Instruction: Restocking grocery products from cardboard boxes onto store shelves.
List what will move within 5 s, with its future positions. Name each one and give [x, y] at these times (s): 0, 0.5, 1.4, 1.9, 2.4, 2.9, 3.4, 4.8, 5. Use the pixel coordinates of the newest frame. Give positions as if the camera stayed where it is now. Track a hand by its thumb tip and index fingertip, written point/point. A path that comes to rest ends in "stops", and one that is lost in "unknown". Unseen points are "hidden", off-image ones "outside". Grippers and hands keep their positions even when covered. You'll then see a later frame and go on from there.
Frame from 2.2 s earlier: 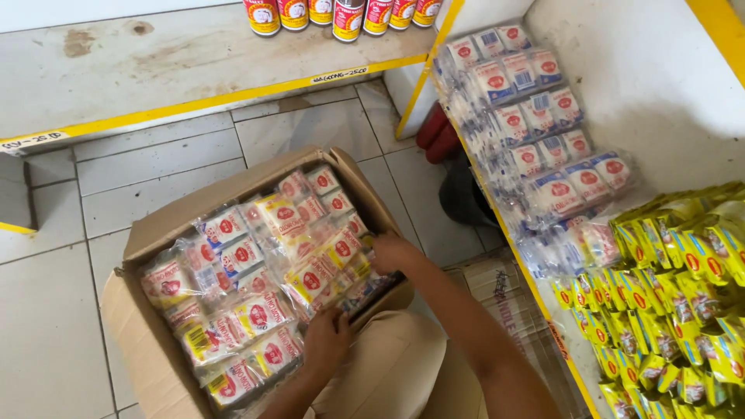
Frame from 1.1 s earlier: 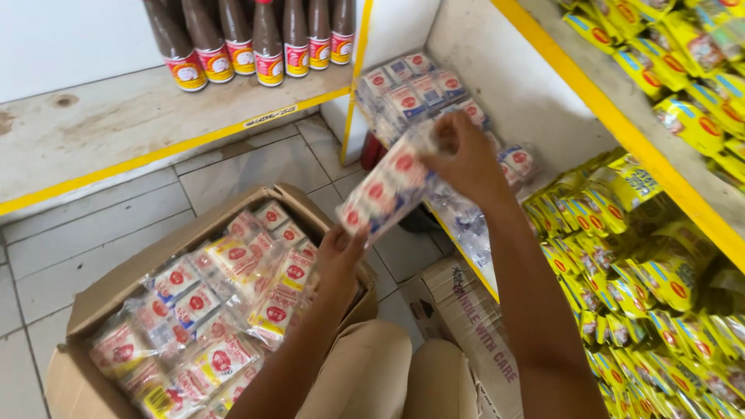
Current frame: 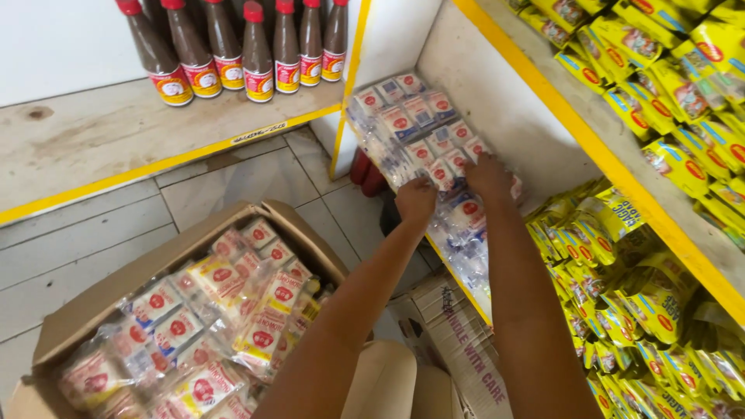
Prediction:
blue and white seasoning sachet pack: [454, 166] [439, 170] stops
blue and white seasoning sachet pack: hidden [292, 339] [284, 351] [279, 350] [285, 245] [407, 143] [402, 142] [425, 137] [425, 137]
yellow and red Ajinomoto sachet pack: [196, 393] [196, 393] [196, 393] [196, 393] [196, 393] [196, 393] [196, 393] [140, 411] [134, 412]
left hand: [432, 187]/[425, 179] [239, 265]/[241, 255] [254, 363]/[238, 344] [258, 382]/[254, 374] [269, 280]/[264, 260] [374, 175]/[360, 166] [384, 163]/[374, 160] outside outside
right hand: [465, 162]/[481, 156] [346, 197]/[353, 166] [316, 307]/[320, 292] [309, 307]/[319, 301] [348, 204]/[363, 205] [442, 119]/[456, 122] [417, 138]/[434, 122] [184, 384]/[189, 371] [185, 373]/[194, 366]

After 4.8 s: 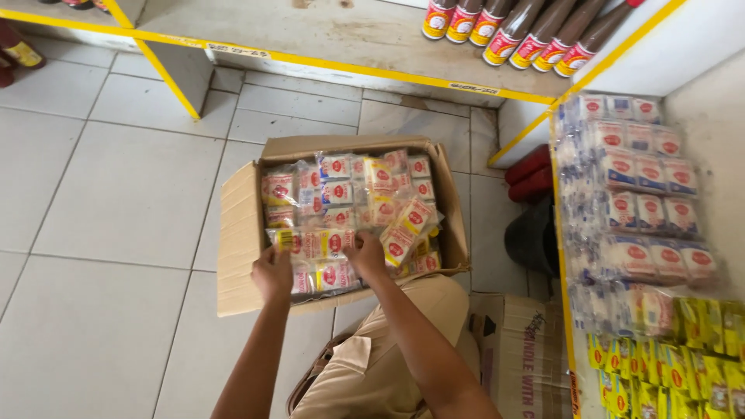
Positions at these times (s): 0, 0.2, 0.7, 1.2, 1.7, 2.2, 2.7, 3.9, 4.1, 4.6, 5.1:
yellow and red Ajinomoto sachet pack: [315, 243] [316, 240] [405, 201] [618, 127] [640, 122] [649, 128] [683, 104] [683, 104] [683, 104] hidden hidden
yellow and red Ajinomoto sachet pack: [405, 232] [405, 232] [405, 232] [405, 232] [405, 232] [405, 232] [405, 232] [425, 244] [478, 209] [649, 120] [639, 119]
left hand: [286, 251]/[274, 249] [285, 244]/[276, 243] [356, 213]/[349, 201] [558, 139]/[550, 126] [590, 125]/[583, 112] [555, 137]/[542, 127] [419, 167]/[409, 154] [413, 273]/[399, 263] [455, 241]/[431, 221] [609, 149]/[604, 120] [612, 141]/[615, 112]
right hand: [344, 247]/[349, 241] [348, 240]/[352, 240] [438, 217]/[445, 197] [650, 142]/[659, 128] [651, 142]/[678, 127] [666, 144]/[687, 130] [536, 155]/[546, 132] [444, 231]/[453, 214] [504, 203]/[519, 187] [663, 125]/[702, 100] [650, 127]/[666, 113]

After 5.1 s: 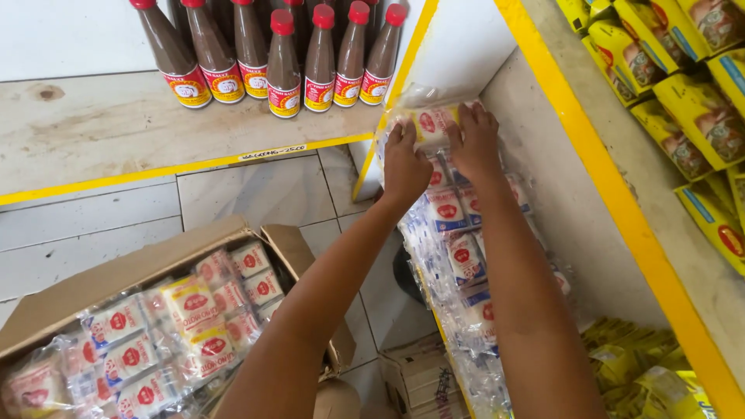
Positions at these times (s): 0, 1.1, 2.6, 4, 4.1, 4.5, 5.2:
yellow and red Ajinomoto sachet pack: hidden [260, 402] [334, 295] [463, 170] stops
yellow and red Ajinomoto sachet pack: [200, 324] [200, 324] [200, 324] [200, 324] [200, 324] [200, 324] [214, 341]
left hand: [418, 152]/[410, 120] [195, 399]/[188, 389] [284, 333]/[272, 307] [361, 257]/[350, 236] [315, 295]/[304, 275] [232, 371]/[227, 363] [248, 365]/[250, 361]
right hand: [451, 125]/[462, 104] [263, 341]/[255, 304] [385, 277]/[391, 257] [470, 187]/[483, 171] [405, 224]/[417, 205] [230, 335]/[228, 315] [212, 341]/[198, 289]

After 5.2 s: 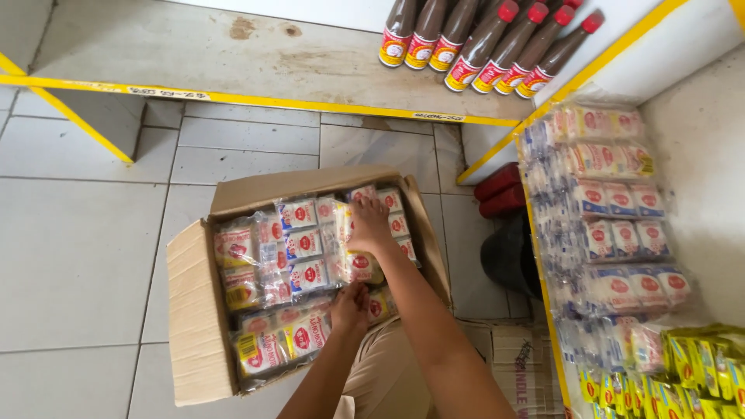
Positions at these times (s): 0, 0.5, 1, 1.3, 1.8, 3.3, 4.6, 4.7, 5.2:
yellow and red Ajinomoto sachet pack: [355, 244] [375, 244] [572, 197] [621, 175] [618, 176] [649, 183] stops
blue and white seasoning sachet pack: hidden [368, 212] [368, 212] [368, 212] [368, 212] [368, 235] [648, 219] [648, 218] [646, 224]
left hand: [354, 283]/[355, 281] [357, 275]/[358, 278] [535, 213]/[524, 193] [584, 184]/[574, 164] [587, 183]/[569, 164] [364, 268]/[369, 268] [597, 221]/[575, 199] [602, 217]/[578, 197] [569, 211]/[548, 195]
right hand: [354, 244]/[352, 200] [387, 230]/[394, 216] [608, 201]/[624, 196] [652, 186]/[676, 181] [640, 187]/[661, 185] [372, 257]/[381, 235] [635, 222]/[682, 227] [638, 221]/[674, 225] [640, 219]/[694, 221]

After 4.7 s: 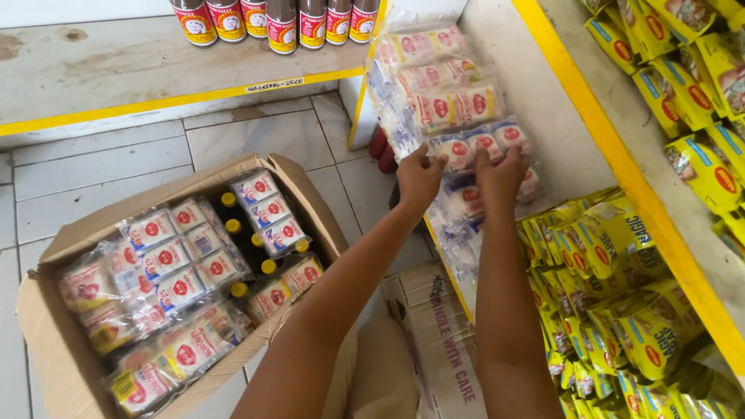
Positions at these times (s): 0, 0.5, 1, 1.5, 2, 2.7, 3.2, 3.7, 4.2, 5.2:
yellow and red Ajinomoto sachet pack: [166, 365] [166, 365] [166, 365] [181, 376] [179, 386] [352, 186] [428, 55] [435, 44] [426, 44] [426, 44]
blue and white seasoning sachet pack: [163, 258] [163, 258] [163, 258] [163, 258] [163, 258] [163, 258] [163, 258] [163, 258] [163, 258] [185, 290]
left hand: [444, 157]/[423, 144] [399, 162]/[382, 152] [140, 274]/[109, 263] [156, 381]/[124, 373] [174, 399]/[146, 377] [301, 200]/[298, 188] [395, 64]/[384, 49] [407, 61]/[391, 42] [257, 190]/[236, 171] [193, 333]/[174, 335]
right hand: [479, 150]/[512, 143] [476, 148]/[519, 136] [258, 231]/[275, 192] [200, 352]/[220, 329] [207, 360]/[212, 341] [405, 175]/[409, 154] [458, 71]/[466, 59] [465, 68]/[473, 41] [365, 110]/[365, 81] [202, 303]/[220, 297]

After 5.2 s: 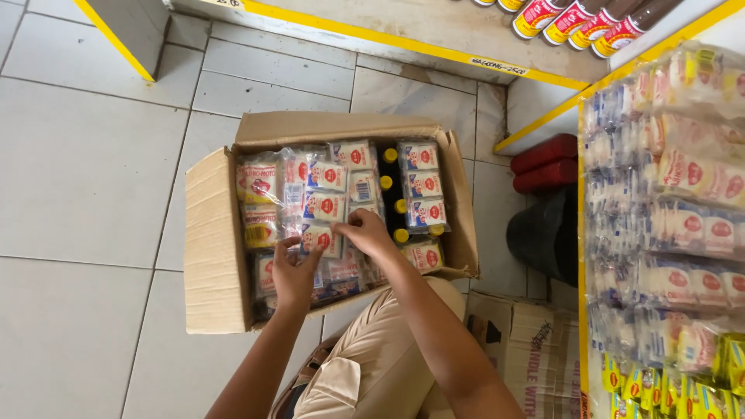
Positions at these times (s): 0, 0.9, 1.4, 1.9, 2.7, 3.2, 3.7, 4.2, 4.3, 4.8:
blue and white seasoning sachet pack: [324, 207] [589, 184] [718, 258] [723, 261] [742, 283] [742, 283] [742, 283] [742, 283] hidden hidden
blue and white seasoning sachet pack: [326, 271] [326, 271] [326, 271] [326, 271] [326, 271] [323, 273] [343, 275] [627, 257] [696, 257] [744, 258]
left hand: [322, 249]/[302, 241] [531, 216]/[524, 175] [658, 249]/[649, 226] [667, 258]/[660, 228] [305, 258]/[280, 250] [299, 278]/[261, 271] [307, 290]/[292, 272] [546, 262]/[525, 219] [610, 258]/[587, 215] [693, 258]/[672, 219]
right hand: [334, 226]/[344, 227] [576, 207]/[615, 190] [703, 261]/outside [678, 266]/[704, 263] [398, 244]/[420, 210] [355, 263]/[370, 255] [383, 262]/[392, 245] [656, 248]/[705, 233] [724, 247]/outside [711, 246]/[717, 256]

